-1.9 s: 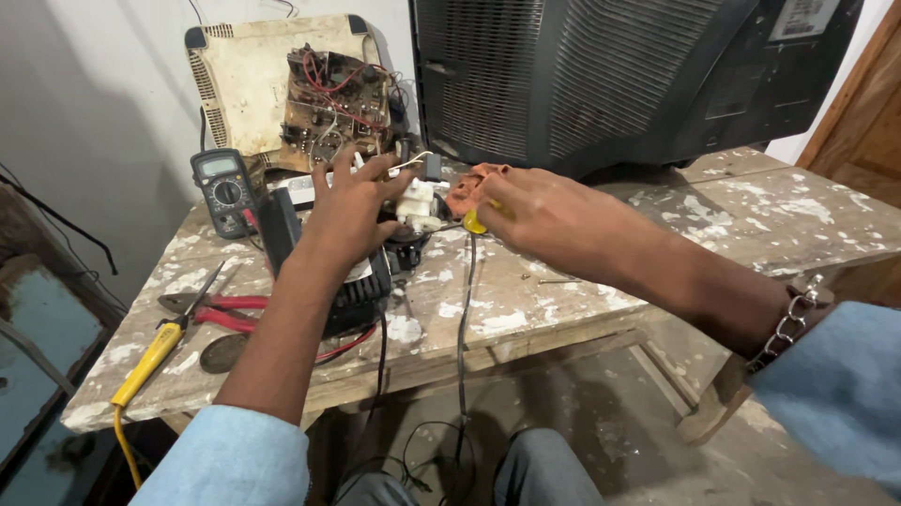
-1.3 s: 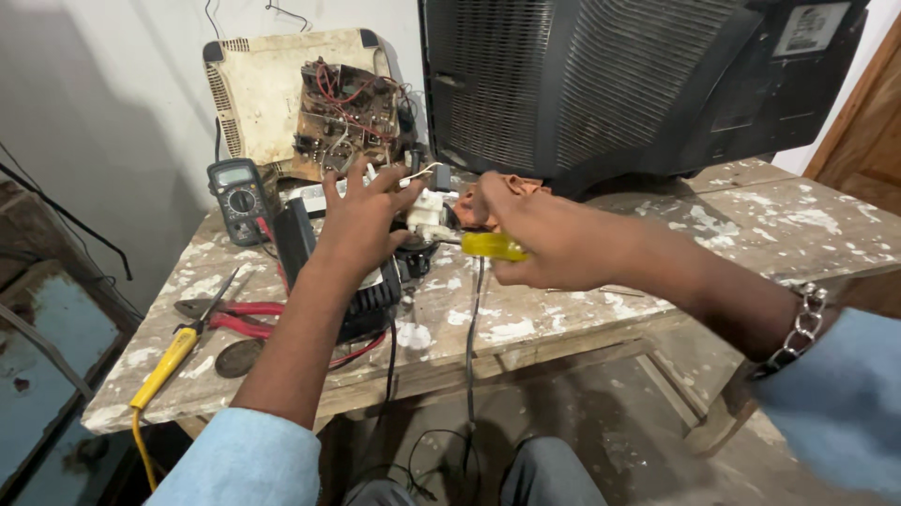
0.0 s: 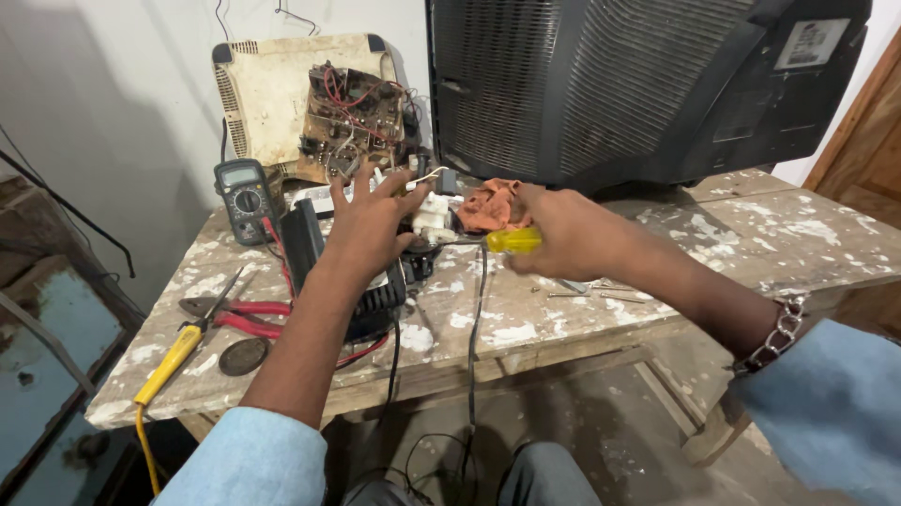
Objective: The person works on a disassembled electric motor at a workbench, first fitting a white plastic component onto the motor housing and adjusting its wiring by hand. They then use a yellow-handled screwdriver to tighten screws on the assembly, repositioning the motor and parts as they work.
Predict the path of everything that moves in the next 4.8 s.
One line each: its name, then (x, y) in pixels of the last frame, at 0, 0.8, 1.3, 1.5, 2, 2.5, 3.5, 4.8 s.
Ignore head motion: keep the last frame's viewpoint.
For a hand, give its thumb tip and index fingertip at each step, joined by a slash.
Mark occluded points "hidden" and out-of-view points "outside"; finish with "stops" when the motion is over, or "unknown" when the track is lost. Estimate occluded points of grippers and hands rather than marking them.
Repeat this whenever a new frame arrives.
right hand: (512, 256)/(531, 215) (532, 243)/(495, 220) (492, 230)/(518, 203) (507, 233)/(523, 188) (501, 207)/(535, 211) (516, 244)/(526, 205) (481, 238)/(516, 217) (546, 243)/(524, 220)

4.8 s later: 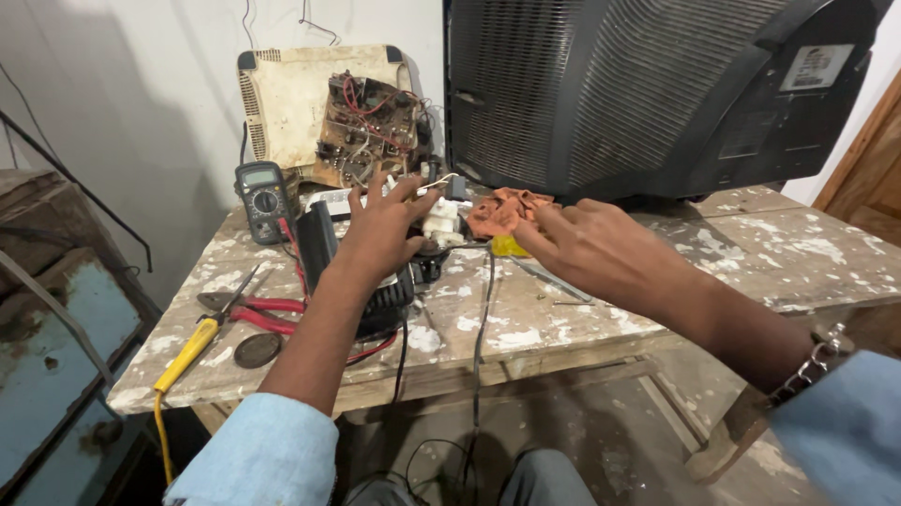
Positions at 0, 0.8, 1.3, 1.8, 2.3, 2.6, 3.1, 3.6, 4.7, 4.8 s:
yellow-handled screwdriver: (504, 246) (503, 243) (502, 239) (478, 243) (508, 238) (507, 231) (510, 228) (509, 236) (528, 242) (529, 242)
right hand: (553, 252)/(532, 228) (519, 258)/(537, 221) (549, 248)/(514, 218) (515, 260)/(488, 247) (534, 249)/(534, 217) (522, 225)/(540, 209) (541, 232)/(547, 197) (520, 259)/(533, 219) (556, 198)/(594, 248) (549, 210)/(585, 235)

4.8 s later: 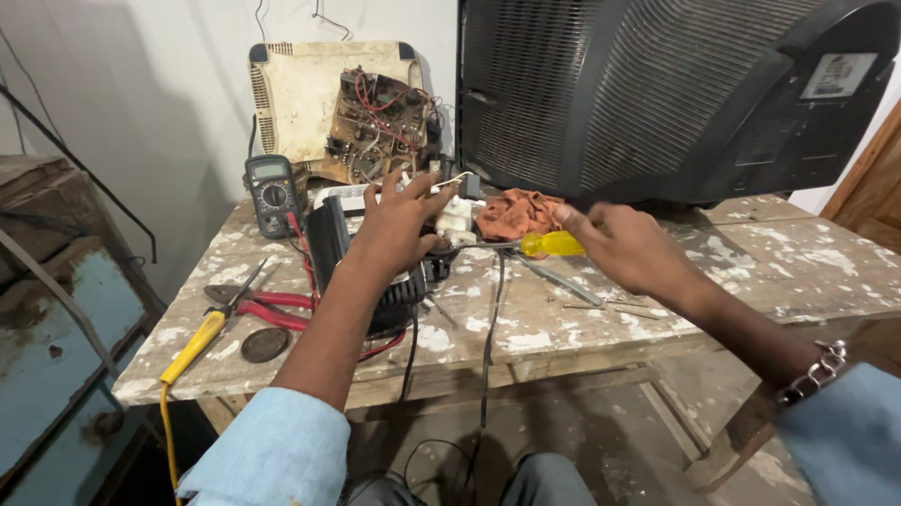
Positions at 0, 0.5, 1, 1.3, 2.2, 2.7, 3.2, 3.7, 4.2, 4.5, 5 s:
yellow-handled screwdriver: (536, 245) (523, 236) (516, 246) (522, 239) (522, 236) (522, 225) (526, 232) (524, 235) (515, 225) stops
left hand: (432, 244)/(453, 188) (435, 245)/(454, 187) (432, 245)/(452, 188) (432, 246)/(452, 188) (430, 244)/(451, 189) (431, 244)/(452, 188) (475, 259)/(487, 201) (488, 251)/(481, 240) (487, 234)/(486, 234) (479, 235)/(487, 231) (487, 237)/(486, 231)
right hand: (558, 213)/(593, 239) (543, 245)/(539, 216) (559, 252)/(529, 230) (575, 246)/(527, 221) (569, 249)/(528, 218) (538, 207)/(552, 230) (547, 209)/(563, 243) (537, 205)/(568, 241) (560, 239)/(541, 196) (550, 233)/(548, 201) (538, 186)/(575, 220)

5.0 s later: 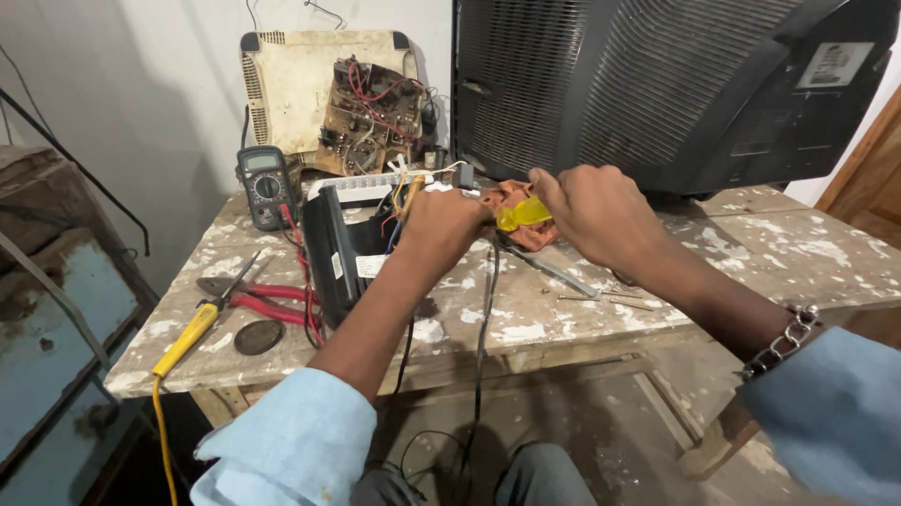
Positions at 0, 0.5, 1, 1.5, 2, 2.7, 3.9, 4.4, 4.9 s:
left hand: (483, 229)/(481, 224) (481, 224)/(479, 220) (471, 213)/(473, 218) (478, 221)/(476, 220) (487, 231)/(477, 220) (492, 237)/(484, 220) (479, 223)/(482, 211) (481, 227)/(483, 215) (481, 237)/(480, 214)
right hand: (533, 177)/(571, 212) (544, 200)/(562, 179) (541, 197)/(553, 165) (546, 195)/(552, 176) (535, 182)/(565, 175) (538, 178)/(566, 170) (563, 187)/(559, 164) (533, 174)/(551, 183) (538, 188)/(575, 185)

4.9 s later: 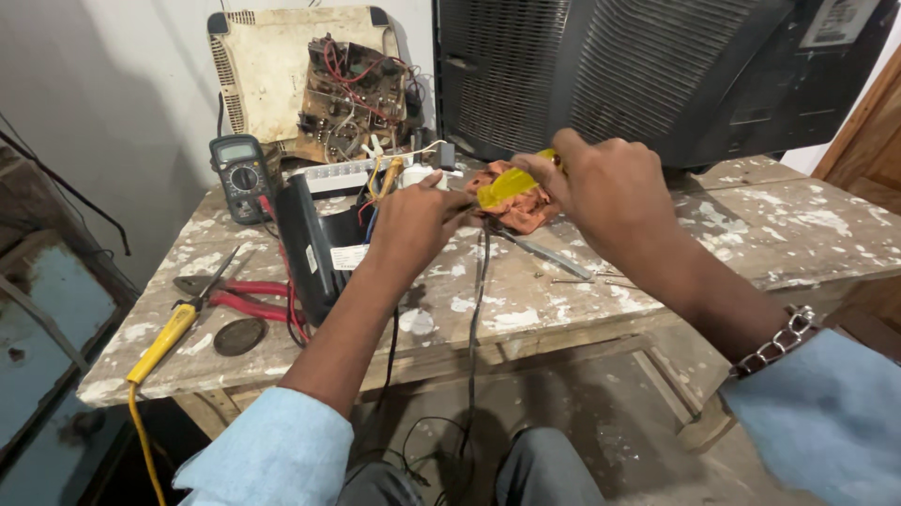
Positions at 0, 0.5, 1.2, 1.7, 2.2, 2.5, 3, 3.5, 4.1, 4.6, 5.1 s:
left hand: (472, 221)/(471, 197) (470, 221)/(471, 198) (466, 221)/(469, 207) (468, 223)/(469, 208) (467, 225)/(471, 201) (449, 217)/(468, 203) (455, 218)/(471, 201) (461, 213)/(468, 202) (460, 214)/(469, 200) (461, 217)/(467, 204) (450, 213)/(468, 199)
right hand: (529, 168)/(567, 164) (520, 180)/(558, 171) (508, 188)/(537, 166) (508, 194)/(539, 185) (512, 193)/(545, 183) (522, 215)/(529, 166) (524, 212)/(528, 162) (527, 202)/(540, 150) (527, 202)/(541, 158) stops

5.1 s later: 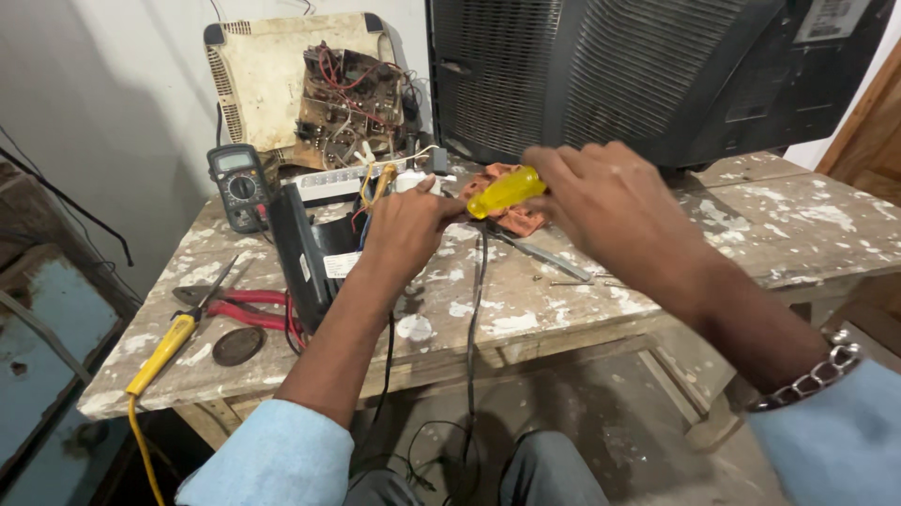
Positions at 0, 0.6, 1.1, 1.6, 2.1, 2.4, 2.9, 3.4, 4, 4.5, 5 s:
left hand: (449, 216)/(467, 202) (461, 216)/(463, 205) (477, 225)/(477, 188) (471, 217)/(480, 191) (475, 222)/(482, 185) (468, 219)/(479, 189) (490, 218)/(496, 174) (495, 220)/(487, 176) (482, 220)/(488, 175) (482, 223)/(494, 190) (484, 227)/(488, 186)
right hand: (525, 205)/(537, 161) (516, 201)/(536, 161) (499, 163)/(543, 185) (515, 195)/(532, 164) (501, 181)/(556, 187) (523, 192)/(540, 154) (508, 194)/(531, 157) (498, 190)/(551, 176) (504, 196)/(539, 171) (517, 201)/(530, 159) (499, 197)/(535, 173)

